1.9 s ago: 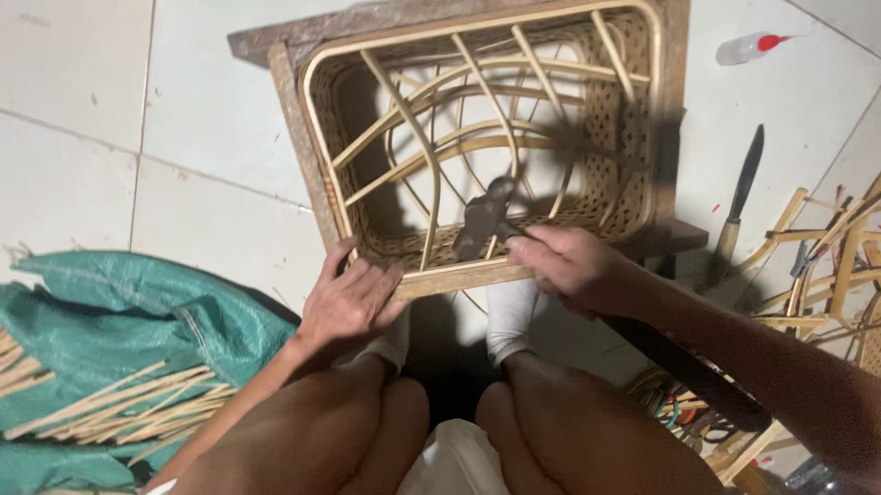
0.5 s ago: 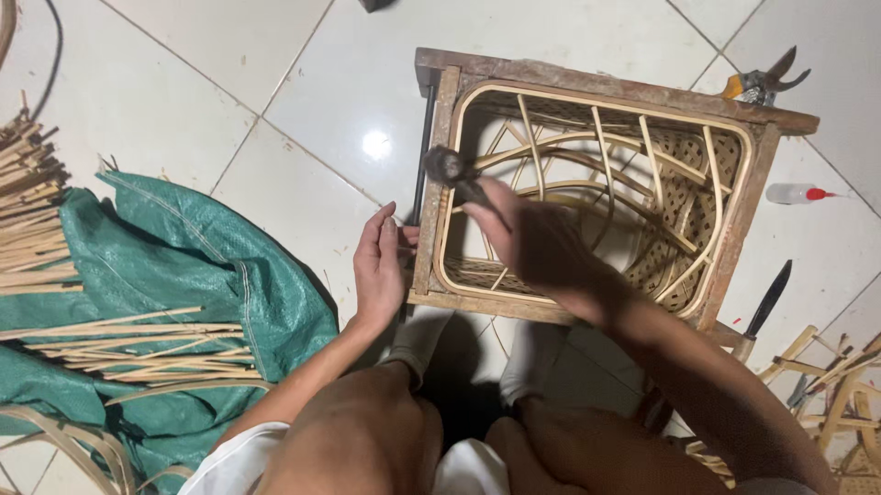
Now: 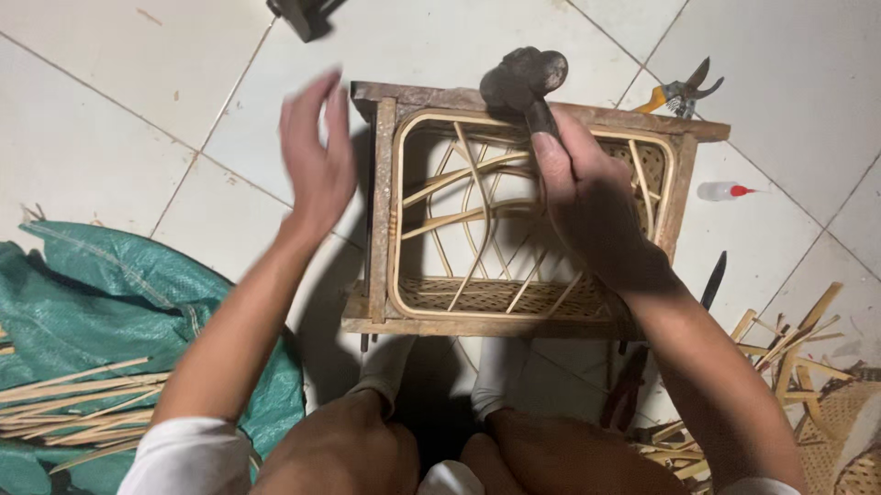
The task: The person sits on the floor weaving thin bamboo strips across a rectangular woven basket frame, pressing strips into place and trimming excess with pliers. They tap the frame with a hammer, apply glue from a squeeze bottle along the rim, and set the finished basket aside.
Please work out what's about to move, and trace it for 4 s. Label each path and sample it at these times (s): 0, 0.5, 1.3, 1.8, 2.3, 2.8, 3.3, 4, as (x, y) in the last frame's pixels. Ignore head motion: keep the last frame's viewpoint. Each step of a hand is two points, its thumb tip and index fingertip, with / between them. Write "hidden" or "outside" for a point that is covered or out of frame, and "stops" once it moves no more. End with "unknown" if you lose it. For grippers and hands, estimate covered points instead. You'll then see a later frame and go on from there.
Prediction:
woven bamboo basket in a wooden frame: (523, 217) (529, 216) (525, 226) (536, 218) (531, 213) (524, 226) (514, 234) (491, 221)
dark metal hammer: (540, 117) (476, 116) (520, 143) (441, 121) (405, 160) (596, 152) (689, 176) (657, 314)
left hand: (340, 95)/(337, 73) (380, 12)/(390, 42) (457, 36)/(425, 91) (319, 57)/(348, 61) (309, 61)/(353, 64) (484, 59)/(446, 98) (519, 77)/(462, 115) (401, 337)/(420, 316)
right hand: (538, 147)/(533, 127) (495, 133)/(492, 126) (529, 168)/(525, 140) (456, 147)/(448, 118) (416, 178)/(409, 147) (592, 176)/(579, 146) (693, 199)/(691, 179) (659, 334)/(658, 312)

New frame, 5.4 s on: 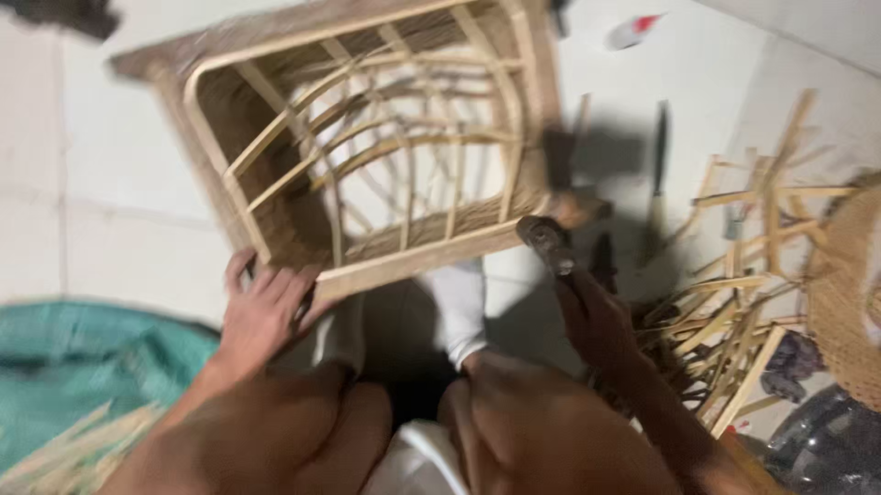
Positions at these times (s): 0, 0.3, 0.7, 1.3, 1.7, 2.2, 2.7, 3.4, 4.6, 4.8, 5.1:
woven bamboo basket in a wooden frame: (372, 144) (381, 135) (376, 106) (317, 70) (358, 122) (362, 125) (369, 114) (379, 107) (354, 134) (360, 135) (373, 121)
dark metal hammer: (560, 264) (431, 286) (465, 210) outside (567, 205) outside outside (261, 174) (552, 250) (556, 242) (547, 274)
left hand: (331, 300)/(313, 270) (329, 291)/(314, 262) (298, 259)/(280, 221) (246, 180)/(216, 147) (245, 125)/(210, 82) (246, 119)/(221, 81) (247, 105)/(227, 79) (246, 234)/(277, 233) (332, 312)/(343, 285) (331, 306)/(338, 291) (293, 270)/(283, 267)
right hand: (557, 297)/(557, 282) (454, 308)/(449, 272) (474, 224)/(472, 196) (541, 14)/(555, 13) (564, 216)/(560, 214) outside outside (296, 196)/(275, 160) (559, 275)/(558, 255) (577, 269)/(576, 240) (503, 339)/(511, 319)

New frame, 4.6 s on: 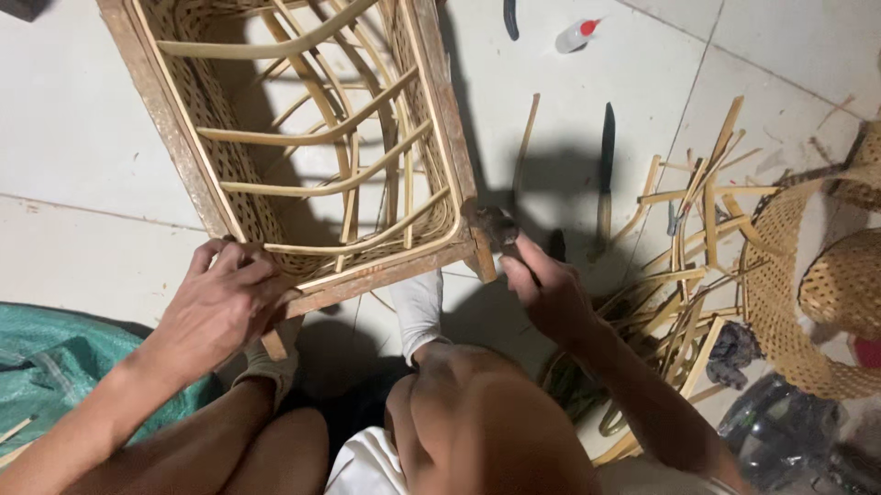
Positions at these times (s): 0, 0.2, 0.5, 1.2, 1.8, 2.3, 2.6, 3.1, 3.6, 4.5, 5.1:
woven bamboo basket in a wooden frame: (303, 124) (309, 125) (323, 112) (283, 129) (322, 94) (328, 78) (331, 81) (334, 79) (336, 95) (278, 122) (318, 108)
dark metal hammer: (502, 241) (507, 234) (500, 267) (487, 331) (466, 308) stops
red-handled pliers: (556, 250) (556, 250) (556, 250) (556, 250) (588, 219) (311, 242) (297, 248) (298, 254) (388, 173) (526, 216) (526, 216)
small glue bottle with red nozzle: (577, 36) (577, 36) (577, 36) (577, 36) (577, 36) (577, 36) (577, 36) (577, 36) (577, 36) (577, 36) outside
left hand: (281, 307)/(293, 279) (279, 300)/(287, 284) (238, 264)/(228, 261) (278, 355)/(263, 285) (251, 260)/(218, 244) (269, 253)/(235, 238) (280, 259)/(243, 214) (284, 256)/(246, 214) (246, 251)/(242, 216) (218, 249)/(209, 220) (157, 27)/outside
right hand: (512, 267)/(511, 248) (529, 261)/(528, 233) (455, 327)/(463, 308) (505, 321)/(512, 307) (573, 263)/(580, 245) (356, 253)/(343, 232) (333, 248)/(327, 232) (336, 263)/(354, 229) (419, 210)/(399, 190) (547, 90)/(581, 72) outside

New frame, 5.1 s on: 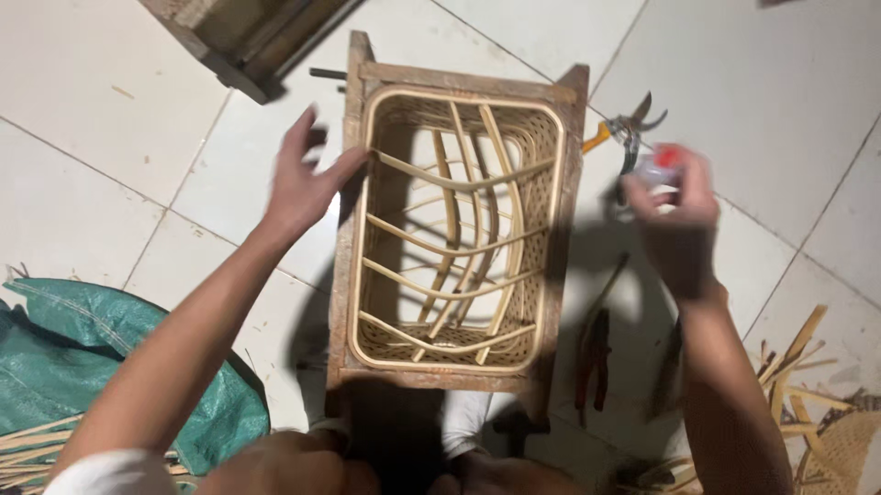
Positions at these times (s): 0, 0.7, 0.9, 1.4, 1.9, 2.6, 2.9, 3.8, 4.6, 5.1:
woven bamboo basket in a wooden frame: (454, 234) (452, 236) (457, 237) (456, 239) (449, 239) (449, 242) (449, 244) (445, 244) (433, 242) (425, 237)
small glue bottle with red nozzle: (661, 168) (481, 108) (476, 106) (485, 107) (507, 113) (538, 113) (568, 111) (577, 114) (571, 232) (559, 219)
left hand: (366, 154)/(312, 107) (393, 118)/(354, 61) (391, 120)/(353, 62) (386, 126)/(349, 67) (384, 125)/(355, 64) (378, 125)/(349, 65) (377, 125)/(350, 65) (374, 124)/(351, 67) (366, 127)/(351, 73) (359, 128)/(349, 81)
right hand: (628, 177)/(651, 151) (481, 125)/(487, 82) (478, 121)/(482, 82) (491, 111)/(498, 83) (515, 119)/(520, 91) (550, 118)/(553, 89) (568, 114)/(583, 89) (575, 116)/(590, 94) (581, 227)/(566, 231) (567, 207)/(553, 221)

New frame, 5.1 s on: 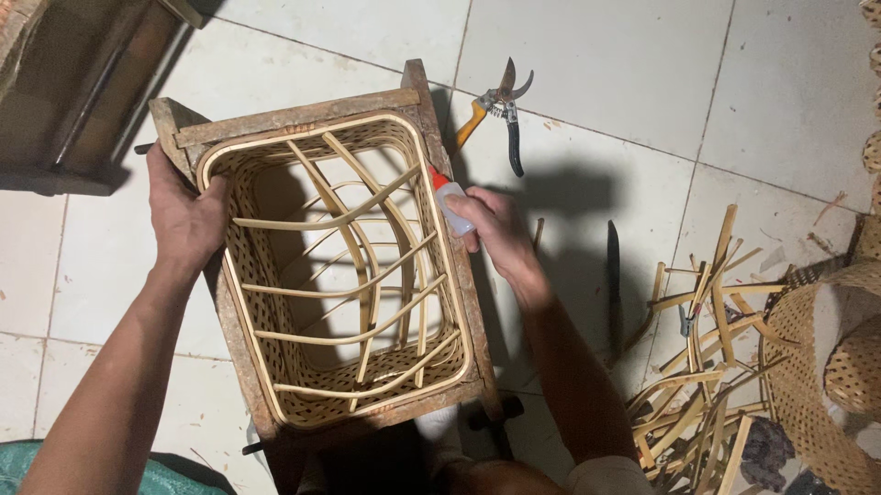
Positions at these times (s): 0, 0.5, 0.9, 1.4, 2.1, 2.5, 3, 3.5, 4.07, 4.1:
woven bamboo basket in a wooden frame: (333, 265) (333, 263) (333, 260) (334, 255) (330, 249) (329, 251) (337, 250) (349, 257) stops
small glue bottle with red nozzle: (453, 205) (468, 254) (467, 263) (473, 298) (482, 345) (495, 395) (492, 402) (503, 377) (496, 375) (495, 375)
left hand: (218, 181)/(185, 137) (218, 179)/(185, 131) (218, 177)/(184, 130) (217, 175)/(181, 125) (219, 164)/(189, 119) (236, 159)/(186, 113) (225, 187)/(199, 163) (301, 421)/(271, 363) stops
right hand: (449, 195)/(445, 211) (474, 249)/(466, 259) (474, 266)/(468, 276) (478, 297)/(469, 304) (487, 346)/(481, 353) (500, 393)/(492, 396) (499, 402)/(490, 402) (513, 387)/(511, 361) (509, 387)/(502, 367) (511, 386)/(504, 366)

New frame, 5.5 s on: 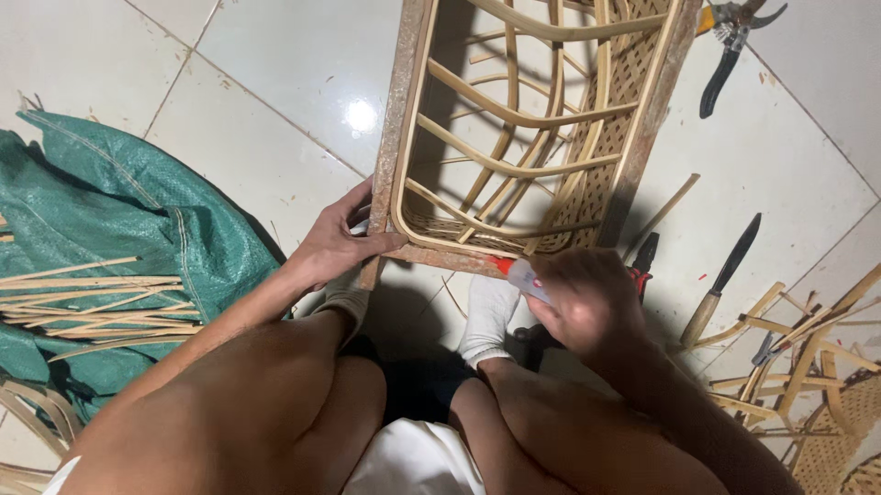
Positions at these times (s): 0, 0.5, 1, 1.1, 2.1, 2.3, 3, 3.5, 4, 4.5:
woven bamboo basket in a wooden frame: (530, 103) (534, 95) (532, 92) (535, 89) (536, 81) (533, 85) (534, 89) (528, 100) (517, 110) (516, 115)
small glue bottle with red nozzle: (526, 278) (487, 266) (529, 242) (522, 220) (421, 144) (435, 92) (440, 53) outside outside outside
left hand: (401, 242)/(383, 173) (402, 239)/(386, 172) (393, 223)/(385, 176) (390, 211)/(386, 172) (391, 198)/(391, 165) (389, 200)/(391, 166) (388, 204)/(390, 170) (385, 207)/(384, 166) (383, 213)/(384, 171) (380, 215)/(382, 174)
right hand: (526, 301)/(530, 265) (495, 291)/(498, 253) (547, 269)/(546, 240) (549, 237)/(533, 194) (441, 119)/(414, 110) (460, 76)/(435, 59) (464, 16)/(435, 10) outside outside outside

